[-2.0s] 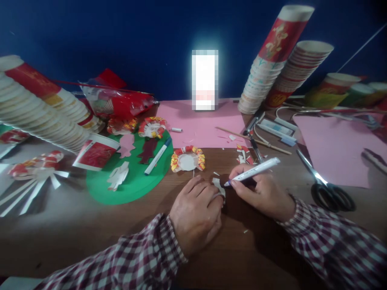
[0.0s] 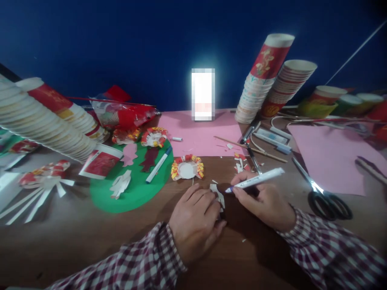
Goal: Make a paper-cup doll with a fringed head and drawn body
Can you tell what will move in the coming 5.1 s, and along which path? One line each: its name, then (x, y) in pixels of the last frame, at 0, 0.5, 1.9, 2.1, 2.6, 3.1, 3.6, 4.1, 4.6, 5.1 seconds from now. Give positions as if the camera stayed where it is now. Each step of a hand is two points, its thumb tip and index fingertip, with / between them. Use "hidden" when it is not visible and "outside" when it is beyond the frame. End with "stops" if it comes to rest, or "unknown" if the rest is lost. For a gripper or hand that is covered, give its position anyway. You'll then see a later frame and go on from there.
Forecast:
white acrylic marker with purple tip: (255, 180) (255, 184) (253, 185) (254, 184) (254, 185) (253, 184) (252, 186) stops
right hand: (236, 187)/(234, 187) (234, 190)/(234, 192) (233, 191)/(234, 194) (234, 191)/(234, 194) (234, 192)/(233, 194) (234, 193)/(233, 195) (235, 195)/(234, 198) stops

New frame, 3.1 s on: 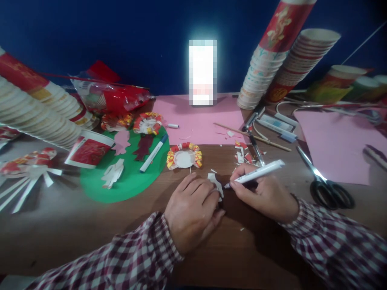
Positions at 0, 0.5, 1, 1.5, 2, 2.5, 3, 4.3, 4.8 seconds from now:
white acrylic marker with purple tip: (255, 174) (254, 176) (254, 177) (253, 177) (253, 178) (253, 179) (274, 185) (260, 188) (259, 188)
right hand: (233, 182)/(233, 185) (234, 185)/(234, 188) (235, 187)/(234, 189) (234, 188)/(234, 190) (234, 187)/(234, 191) (235, 189)/(235, 192) (244, 186)/(240, 183) (235, 188)/(232, 187) (234, 189)/(231, 186)

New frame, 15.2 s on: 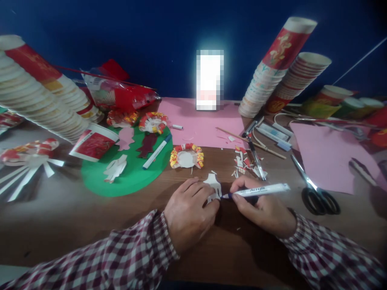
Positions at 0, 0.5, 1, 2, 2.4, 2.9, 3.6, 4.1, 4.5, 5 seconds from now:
white acrylic marker with purple tip: (256, 192) (257, 191) (261, 188) (254, 187) (255, 185) (268, 175) (257, 186) (262, 194) (260, 196) (258, 196)
left hand: (215, 208)/(216, 205) (215, 208)/(216, 205) (215, 208)/(216, 205) (215, 208)/(218, 204) (215, 208)/(217, 204) (216, 209)/(214, 206) (219, 220)/(215, 208) (218, 218)/(217, 206) stops
right hand: (235, 195)/(234, 195) (236, 194)/(235, 195) (238, 190)/(237, 192) (238, 195)/(235, 194) (237, 192)/(235, 192) (245, 179)/(243, 181) (238, 192)/(237, 193) (238, 193)/(241, 198) (235, 196)/(234, 196) (234, 196)/(231, 196)

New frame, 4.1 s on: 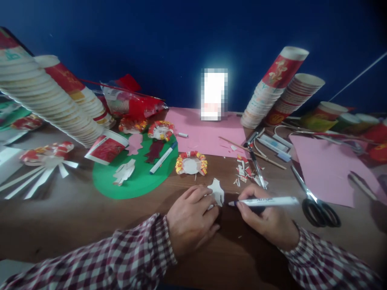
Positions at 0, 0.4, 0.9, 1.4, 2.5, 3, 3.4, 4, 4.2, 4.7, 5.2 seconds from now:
left hand: (220, 224)/(219, 212) (220, 222)/(219, 208) (220, 223)/(219, 209) (220, 223)/(219, 209) (219, 222)/(218, 210) (220, 223)/(218, 209) (220, 223)/(218, 209) (220, 223)/(219, 209) (219, 223)/(218, 210) (215, 213)/(215, 207) (213, 211)/(216, 206)
right hand: (239, 201)/(242, 205) (237, 203)/(236, 203) (236, 204)/(233, 204) (235, 203)/(232, 203) (237, 199)/(236, 200) (236, 201)/(234, 203) (236, 201)/(233, 202) (236, 200)/(234, 202) (239, 197)/(238, 200) (240, 194)/(238, 195) (237, 196)/(235, 195)

